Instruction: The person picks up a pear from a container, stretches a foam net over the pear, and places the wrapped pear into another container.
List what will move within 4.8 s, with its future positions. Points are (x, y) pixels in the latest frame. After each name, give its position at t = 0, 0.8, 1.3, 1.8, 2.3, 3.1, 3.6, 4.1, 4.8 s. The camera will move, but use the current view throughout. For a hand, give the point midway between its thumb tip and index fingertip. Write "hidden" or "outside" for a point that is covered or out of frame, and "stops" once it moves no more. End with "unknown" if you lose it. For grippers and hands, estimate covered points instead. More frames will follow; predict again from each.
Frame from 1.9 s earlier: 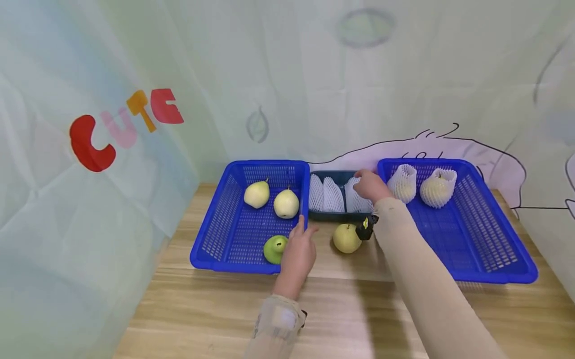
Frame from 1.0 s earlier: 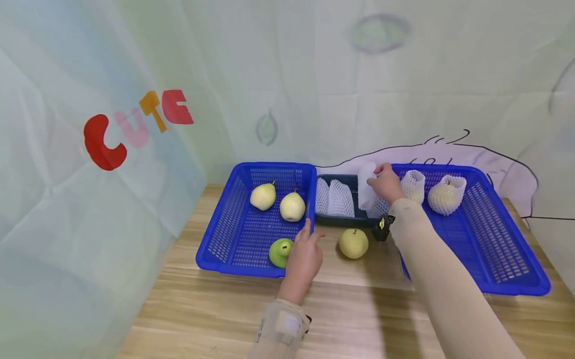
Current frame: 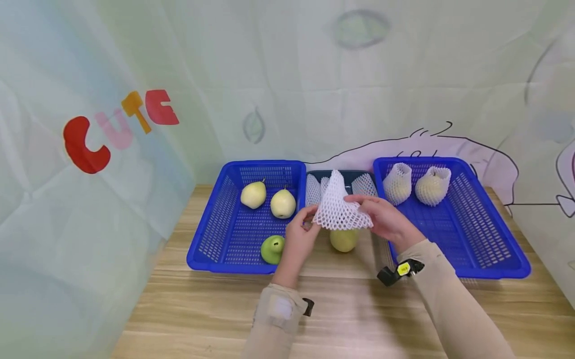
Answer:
white foam net: (340, 206) (334, 211) (330, 213) (335, 216) (339, 209) (336, 213) (342, 205) (345, 199) (404, 192)
left hand: (310, 213) (310, 219) (301, 215) (303, 212) (297, 207) (308, 208) (313, 212) (309, 215) (322, 201)
right hand: (338, 206) (324, 225) (333, 210) (349, 199) (357, 199) (344, 202) (339, 206) unknown

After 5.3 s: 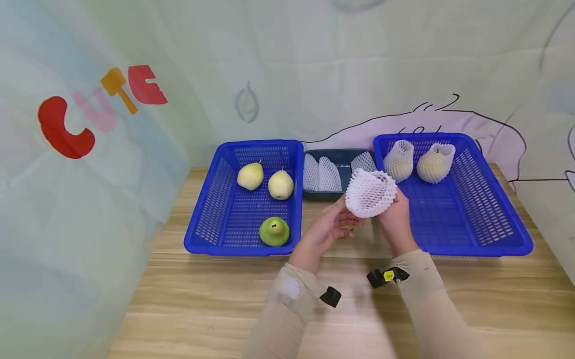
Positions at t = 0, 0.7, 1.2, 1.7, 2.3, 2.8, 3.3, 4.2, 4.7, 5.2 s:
yellow pear: (342, 219) (342, 219) (342, 219) (342, 219) (342, 219) (342, 219) (342, 219) (342, 215) (341, 215) (341, 206)
white foam net: (370, 193) (344, 198) (344, 210) (344, 217) (343, 216) (343, 218) (342, 219) (343, 220) (341, 219) (341, 209)
left hand: (341, 202) (310, 188) (311, 199) (311, 205) (316, 206) (315, 214) (307, 214) (316, 221) (324, 222) (324, 210)
right hand: (360, 186) (352, 183) (348, 196) (349, 203) (346, 203) (347, 207) (353, 208) (349, 213) (337, 216) (335, 205)

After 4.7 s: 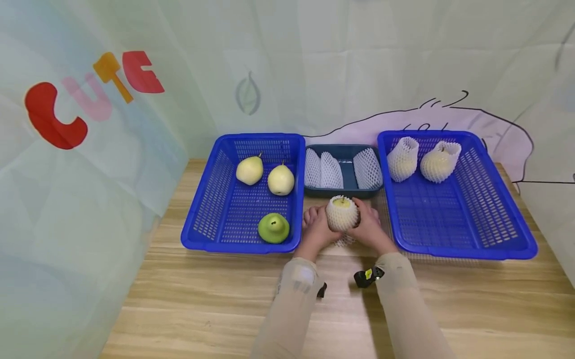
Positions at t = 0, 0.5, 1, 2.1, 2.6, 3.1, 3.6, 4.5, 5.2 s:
yellow pear: (342, 213) (343, 204) (405, 142) (407, 186) stops
white foam net: (342, 216) (343, 208) (401, 148) (407, 191) stops
left hand: (325, 219) (325, 207) (316, 195) (305, 206) (305, 206) (305, 206) (302, 205) (235, 160) (242, 172)
right hand: (338, 214) (336, 203) (391, 148) (397, 186) (398, 184) (403, 163) (374, 190) stops

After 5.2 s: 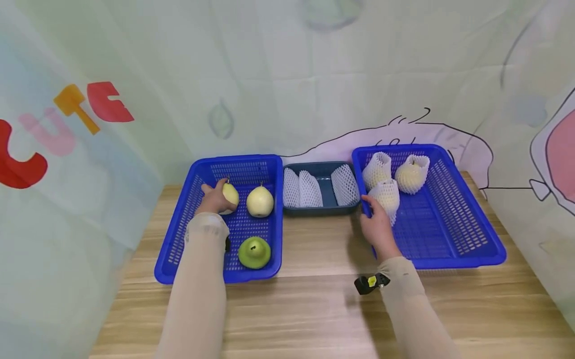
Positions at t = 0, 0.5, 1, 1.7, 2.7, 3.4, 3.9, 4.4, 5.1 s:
yellow pear: (227, 197) (226, 169) (249, 170) (300, 189) (325, 230) stops
left hand: (220, 193) (218, 165) (242, 163) (294, 183) (316, 226) (316, 226) (279, 221) stops

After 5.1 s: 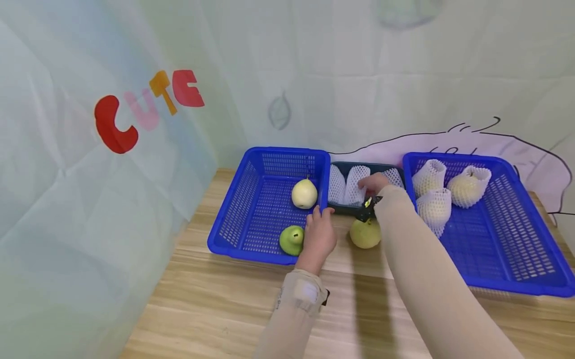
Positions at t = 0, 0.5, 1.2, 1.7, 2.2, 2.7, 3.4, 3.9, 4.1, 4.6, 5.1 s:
yellow pear: (365, 233) (365, 233) (365, 233) (365, 233) (365, 233) (365, 233) (365, 233) (366, 227) (366, 227) (366, 230) (367, 221)
white foam net: (357, 185) (381, 180) (373, 200) (374, 202) (374, 202) (374, 210) (368, 230) (366, 230) (366, 229) (366, 231) (367, 222)
left hand: (319, 217) (325, 213) (337, 201) (332, 198) (340, 194) (339, 197) (338, 221) (341, 231) (344, 233) (347, 234) (348, 225)
right hand: (350, 187) (372, 170) (379, 199) (388, 192) (381, 189) (377, 207) (369, 220) (366, 227) (365, 231) (358, 236) (360, 223)

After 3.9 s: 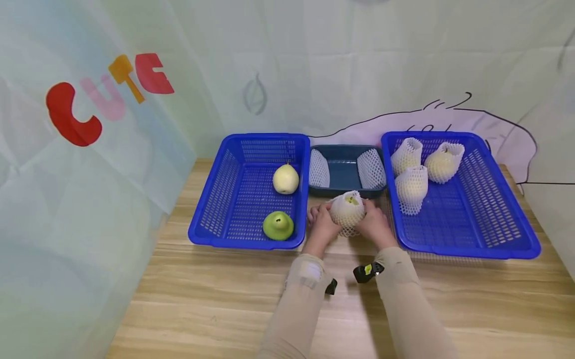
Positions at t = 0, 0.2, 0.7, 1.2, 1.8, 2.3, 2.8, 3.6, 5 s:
yellow pear: (348, 210) (347, 210) (348, 213) (348, 204) (363, 186) (380, 174) (483, 138) (455, 189) (448, 195)
white foam net: (348, 213) (347, 212) (348, 214) (348, 205) (362, 186) (376, 175) (476, 142) (453, 190) (450, 193)
left hand: (324, 216) (327, 218) (330, 218) (330, 209) (338, 193) (349, 189) (305, 201) (305, 205) (303, 206)
right hand: (348, 210) (347, 214) (341, 219) (342, 207) (354, 187) (366, 173) (458, 142) (443, 186) (433, 163)

